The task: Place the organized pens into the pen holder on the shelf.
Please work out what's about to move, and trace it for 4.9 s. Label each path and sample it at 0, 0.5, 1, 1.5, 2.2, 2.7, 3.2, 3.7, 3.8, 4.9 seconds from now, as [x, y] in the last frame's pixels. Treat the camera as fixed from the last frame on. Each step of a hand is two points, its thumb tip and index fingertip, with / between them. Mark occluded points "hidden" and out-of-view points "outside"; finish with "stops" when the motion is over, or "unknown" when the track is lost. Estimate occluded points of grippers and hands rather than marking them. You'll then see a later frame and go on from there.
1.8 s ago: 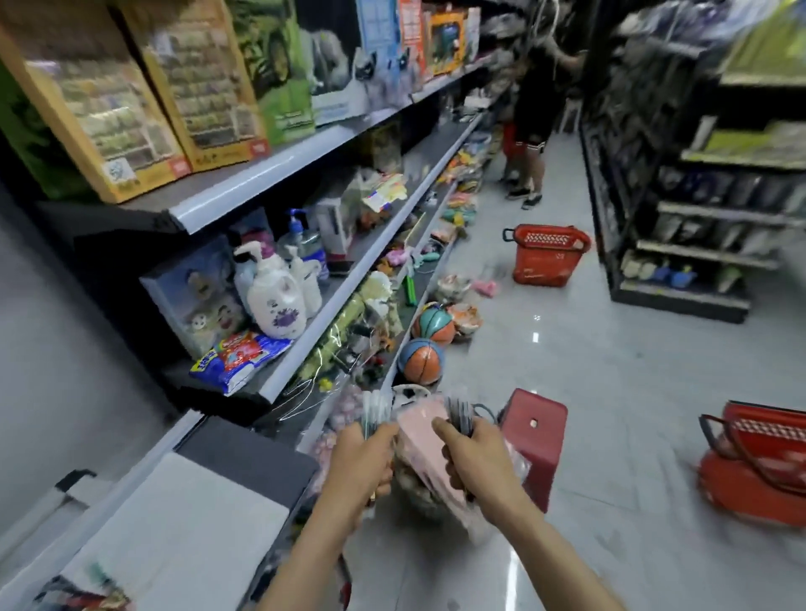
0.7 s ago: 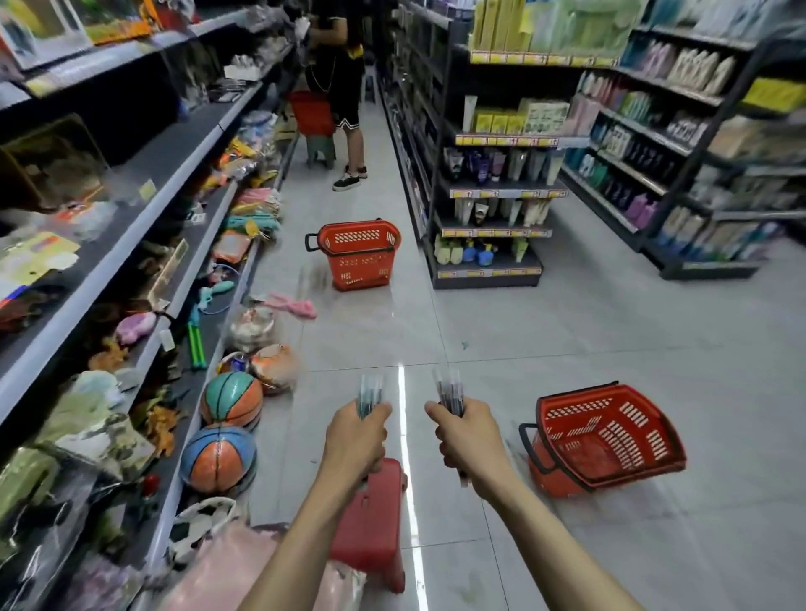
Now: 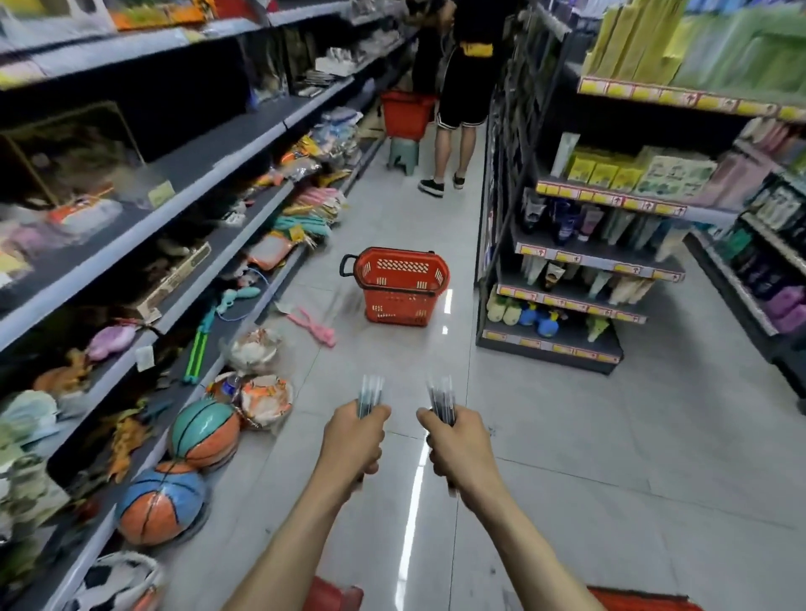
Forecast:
bunch of dark gel pens with clear caps: [369, 403] [341, 285] [308, 218] [298, 184] [218, 161] [182, 166] [141, 162] [80, 164] [78, 163] [100, 162]
bunch of black gel pens with clear caps: [445, 409] [394, 281] [347, 217] [326, 176] [240, 151] [202, 154] [167, 143] [137, 147] [127, 147] [113, 155]
left hand: [383, 413]/[378, 420] [355, 289]/[351, 293] [319, 221]/[319, 222] [309, 184]/[309, 186] [227, 161]/[230, 162] [192, 164]/[192, 163] [149, 162]/[154, 154] [78, 159]/[90, 160] [74, 157]/[85, 158] [98, 154]/[102, 157]
right hand: [424, 415]/[443, 430] [381, 284]/[393, 288] [337, 216]/[345, 218] [321, 175]/[330, 175] [234, 151]/[242, 155] [199, 154]/[206, 151] [154, 139]/[166, 140] [116, 138]/[128, 142] [111, 141]/[123, 141] [103, 152]/[106, 154]

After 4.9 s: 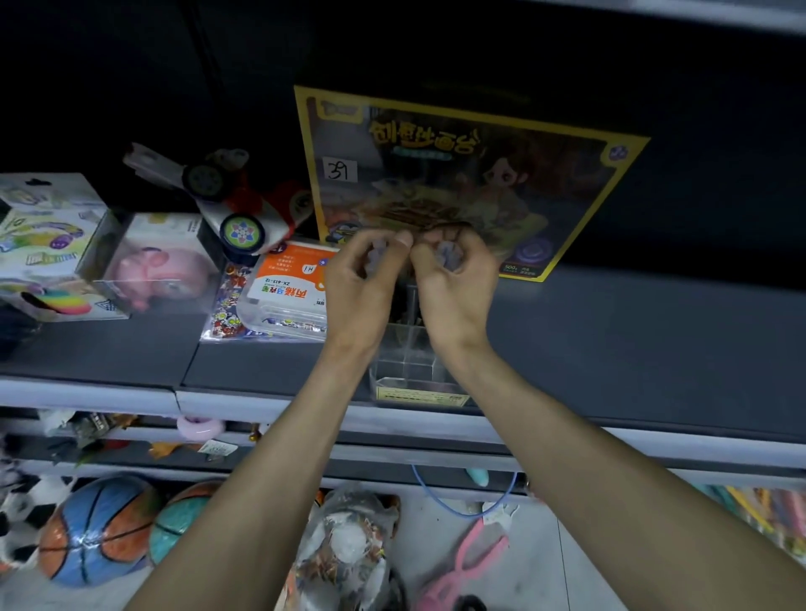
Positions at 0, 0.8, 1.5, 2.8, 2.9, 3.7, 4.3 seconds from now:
bunch of dark gel pens with clear caps: [382, 261] [401, 289] [401, 289] hidden hidden hidden hidden
bunch of black gel pens with clear caps: [445, 258] [433, 289] [433, 289] hidden hidden hidden hidden
left hand: [401, 244]/[404, 252] [383, 262]/[381, 267] outside unknown
right hand: [418, 245]/[423, 250] [460, 246]/[468, 254] outside unknown

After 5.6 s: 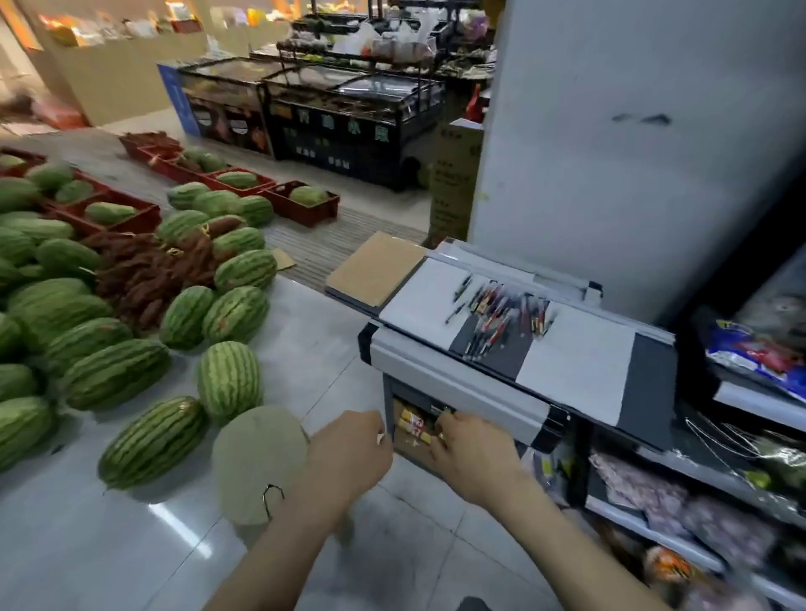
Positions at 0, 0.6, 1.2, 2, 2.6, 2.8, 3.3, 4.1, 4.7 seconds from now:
bunch of green and mixed gel pens: [485, 338] [485, 338] [485, 338] [485, 328] [486, 328] [487, 328] [485, 331] [483, 312] [496, 305]
bunch of purple and mixed gel pens: [534, 315] [534, 315] [534, 315] [531, 307] [533, 308] [530, 306] [543, 306] [546, 307] [531, 257]
left hand: [386, 427]/[380, 427] [472, 328]/[465, 336] [486, 322]/[473, 320] [488, 334]/[471, 317] [483, 338]/[475, 324] [481, 338]/[475, 327] [481, 333]/[475, 330] [486, 313]/[483, 311] [501, 305]/[500, 296]
right hand: [433, 431]/[442, 431] [516, 335]/[522, 341] [539, 316]/[552, 323] [511, 323]/[553, 313] [529, 327]/[544, 320] [535, 318]/[547, 320] [541, 310]/[548, 319] [536, 298]/[534, 310] [512, 253]/[512, 263]

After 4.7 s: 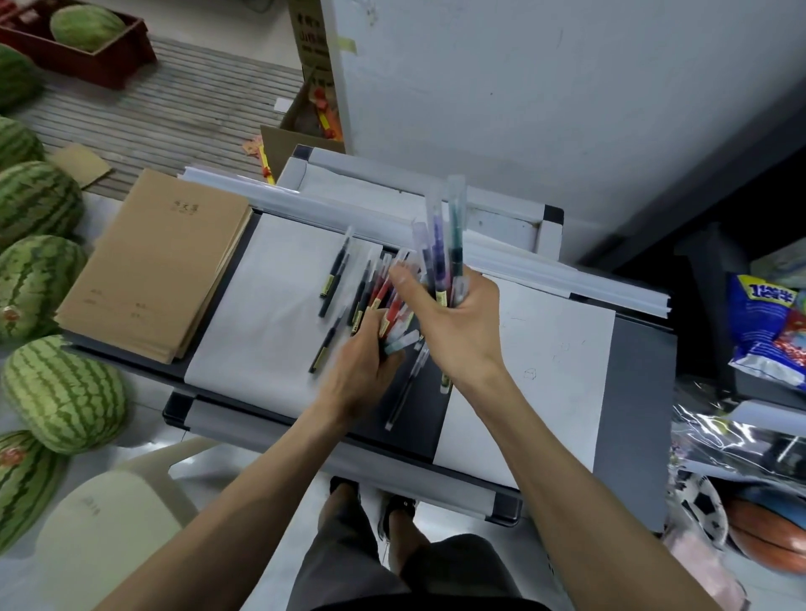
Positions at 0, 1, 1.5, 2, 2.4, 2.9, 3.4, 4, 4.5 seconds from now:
bunch of green and mixed gel pens: [393, 334] [362, 339] [360, 329] [322, 331] [312, 338] [342, 325] [353, 361] [360, 342] [375, 325]
bunch of purple and mixed gel pens: [445, 275] [461, 344] [467, 318] [427, 350] [441, 363] [446, 325] [437, 349] [435, 325] [461, 352]
left hand: [400, 343]/[395, 329] [368, 329]/[366, 348] [368, 318]/[357, 342] [338, 340]/[320, 339] [325, 344]/[315, 364] [360, 325]/[358, 325] [374, 339]/[358, 360] [381, 324]/[363, 359] [403, 340]/[395, 342]
right hand: [399, 271]/[405, 293] [428, 335]/[446, 355] [442, 302]/[464, 340] [414, 367]/[437, 377] [421, 355]/[423, 367] [410, 306]/[422, 341] [408, 338]/[419, 374] [407, 320]/[413, 344] [424, 335]/[431, 368]

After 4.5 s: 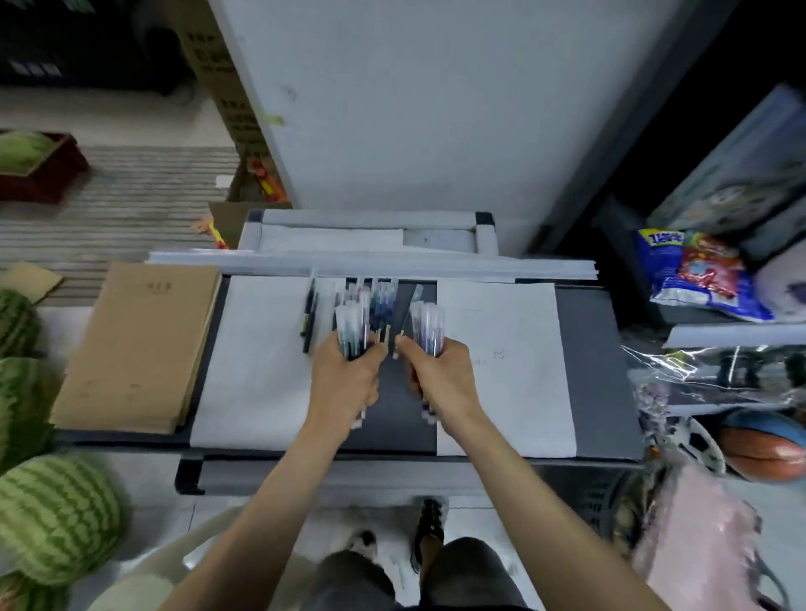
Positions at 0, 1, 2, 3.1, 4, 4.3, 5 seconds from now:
bunch of green and mixed gel pens: [354, 338] outside hidden hidden outside outside outside
bunch of purple and mixed gel pens: [429, 340] outside hidden hidden outside outside outside
left hand: [381, 346]/[374, 349] outside unknown
right hand: [397, 335]/[410, 361] outside unknown

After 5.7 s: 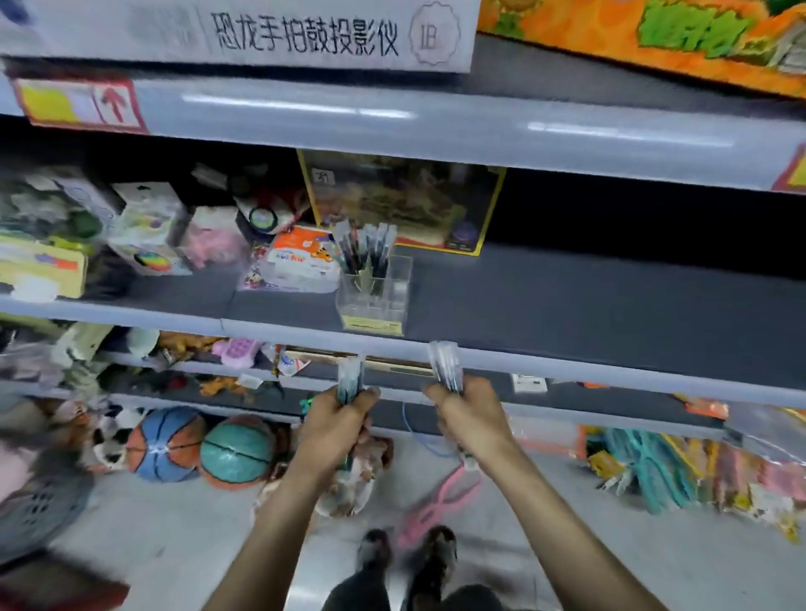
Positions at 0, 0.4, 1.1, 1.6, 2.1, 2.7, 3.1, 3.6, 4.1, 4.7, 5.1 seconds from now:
bunch of green and mixed gel pens: [349, 388] [323, 336] [289, 275] [321, 269] [342, 274] [340, 278] [329, 280] [335, 288] [341, 296] [341, 296] hidden
bunch of purple and mixed gel pens: [450, 378] [430, 321] [441, 261] [433, 234] [422, 233] [411, 247] [399, 255] [405, 259] [405, 259] [405, 259] hidden
left hand: [375, 390]/[367, 411] [347, 328]/[334, 344] [306, 254]/[302, 269] [332, 246]/[337, 257] [352, 271]/[342, 282] [354, 264]/[347, 259] [335, 269]/[341, 261] [337, 289]/[348, 291] [313, 390]/[319, 393] outside outside
right hand: [422, 382]/[431, 403] [402, 322]/[408, 330] [424, 241]/[430, 257] [418, 216]/[418, 233] [399, 231]/[405, 239] [391, 236]/[402, 239] [404, 245]/[415, 237] [408, 287]/[405, 282] [357, 381]/[361, 367] outside outside

